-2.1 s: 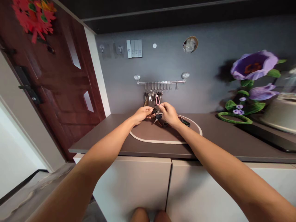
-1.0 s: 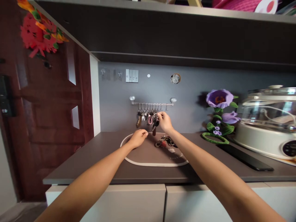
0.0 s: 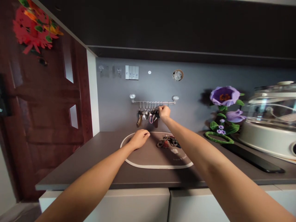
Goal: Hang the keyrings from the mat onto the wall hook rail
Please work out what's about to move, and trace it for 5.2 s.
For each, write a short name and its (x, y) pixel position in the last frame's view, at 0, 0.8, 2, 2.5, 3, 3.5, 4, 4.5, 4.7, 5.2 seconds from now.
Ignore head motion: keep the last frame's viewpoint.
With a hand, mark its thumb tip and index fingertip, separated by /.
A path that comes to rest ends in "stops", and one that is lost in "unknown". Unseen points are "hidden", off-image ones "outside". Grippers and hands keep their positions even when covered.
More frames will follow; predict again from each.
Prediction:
small metal keyring with keys: hidden hidden (160, 142) (160, 142) (159, 132) (160, 132) (160, 132) (160, 132) (160, 128) (166, 127)
left hand: (149, 135)/(150, 137) (151, 138)/(152, 139) (161, 145)/(162, 143) (159, 140)/(159, 143) (155, 130)/(155, 133) (153, 124)/(154, 126) (151, 121)/(152, 122) (150, 120)/(151, 122) (148, 120)/(148, 121) (156, 129)/(156, 129)
right hand: (160, 107)/(158, 109) (160, 111)/(158, 111) (172, 129)/(169, 127) (171, 130)/(167, 129) (170, 131)/(166, 129) (168, 131)/(164, 129) (163, 132)/(160, 133) (162, 132)/(160, 135) (165, 130)/(162, 132) (172, 122)/(169, 123)

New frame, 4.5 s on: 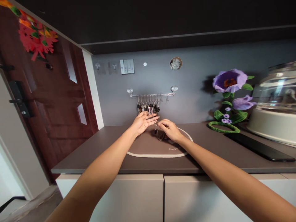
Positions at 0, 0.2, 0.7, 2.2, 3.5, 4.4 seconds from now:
small metal keyring with keys: (157, 123) (157, 120) (163, 119) (159, 106) (160, 110) (160, 110)
black car fob keyring with red tag: (162, 135) (162, 135) (162, 135) (162, 135) (162, 135) (175, 134)
left hand: (147, 113)/(148, 114) (145, 113)/(145, 114) (154, 121)/(155, 121) (157, 126)/(158, 130) (156, 129)/(157, 130) (165, 127)/(166, 127)
right hand: (159, 124)/(157, 126) (162, 121)/(160, 124) (169, 113)/(167, 114) (162, 99)/(162, 101) (164, 109)/(164, 108) (177, 133)/(176, 130)

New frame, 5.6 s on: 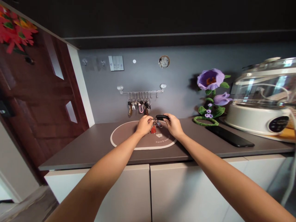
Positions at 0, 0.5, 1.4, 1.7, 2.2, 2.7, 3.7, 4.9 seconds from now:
black car fob keyring with red tag: (158, 121) (158, 117) (152, 119) (151, 120) (151, 121) (149, 120) (153, 104) (153, 107)
left hand: (152, 121)/(154, 120) (152, 117)/(154, 116) (149, 109)/(148, 110) (149, 110)/(149, 109) (150, 111)/(149, 110) (148, 109)/(149, 108) (140, 109)/(143, 111) (142, 110)/(146, 112)
right hand: (165, 118)/(163, 115) (165, 115)/(163, 112) (160, 119)/(159, 115) (158, 120)/(157, 118) (151, 113)/(150, 113) (150, 109)/(150, 112) (154, 94)/(153, 97) (155, 100)/(154, 101)

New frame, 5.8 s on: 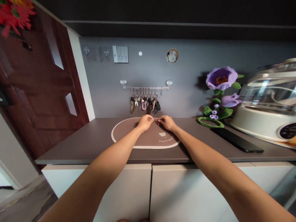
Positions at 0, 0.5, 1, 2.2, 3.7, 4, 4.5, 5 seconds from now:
small red keychain: (158, 121) (157, 122) (156, 119) (166, 98) (163, 100) stops
left hand: (154, 120)/(154, 120) (153, 122)/(153, 121) (152, 121)/(152, 119) (151, 120)/(152, 120) (152, 120)/(143, 100) (143, 133)/(133, 111) (140, 124)/(130, 110) (137, 98)/(134, 96)
right hand: (159, 121)/(158, 122) (158, 121)/(157, 124) (159, 117)/(159, 121) (167, 96)/(167, 96) (162, 113)/(168, 100) (157, 130)/(164, 110) (159, 120)/(163, 110) (162, 94)/(161, 97)

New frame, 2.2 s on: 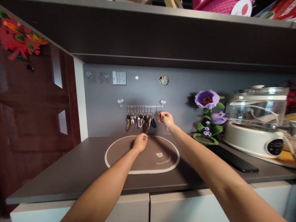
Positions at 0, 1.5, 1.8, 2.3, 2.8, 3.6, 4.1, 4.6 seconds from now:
keyring with pink loop: (140, 122) (140, 122) (140, 122) (140, 122) (140, 122) (139, 118) (137, 111) (124, 148)
black keys with dark brown strap: (145, 125) (145, 125) (145, 125) (145, 125) (145, 125) (144, 122) (143, 117) (135, 148)
black car fob keyring with red tag: (153, 123) (153, 123) (153, 123) (153, 123) (153, 123) (149, 119) (148, 112) (152, 144)
keyring with tan-brown fob: (128, 123) (128, 123) (128, 123) (128, 123) (128, 123) (135, 116) (134, 110) (115, 150)
left hand: (146, 138)/(148, 138) (148, 140)/(139, 120) (138, 155)/(129, 130) (135, 144)/(125, 129) (133, 116)/(129, 114) (133, 110)/(140, 111) (132, 105)/(138, 104) (123, 137)/(124, 135)
right hand: (161, 114)/(161, 114) (157, 133)/(163, 119) (153, 151)/(159, 129) (155, 140)/(158, 129) (156, 112)/(156, 115) unknown

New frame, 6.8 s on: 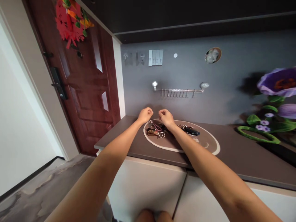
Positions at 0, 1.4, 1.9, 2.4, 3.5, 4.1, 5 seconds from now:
keyring with pink loop: (155, 130) (154, 123) (154, 118) (155, 121) (159, 103) (159, 106) (162, 106)
right hand: (160, 113)/(159, 113) (156, 120)/(155, 117) (155, 115)/(154, 113) (157, 114)/(157, 115) (163, 97)/(164, 96) (162, 101)/(162, 100) (163, 110)/(165, 107)

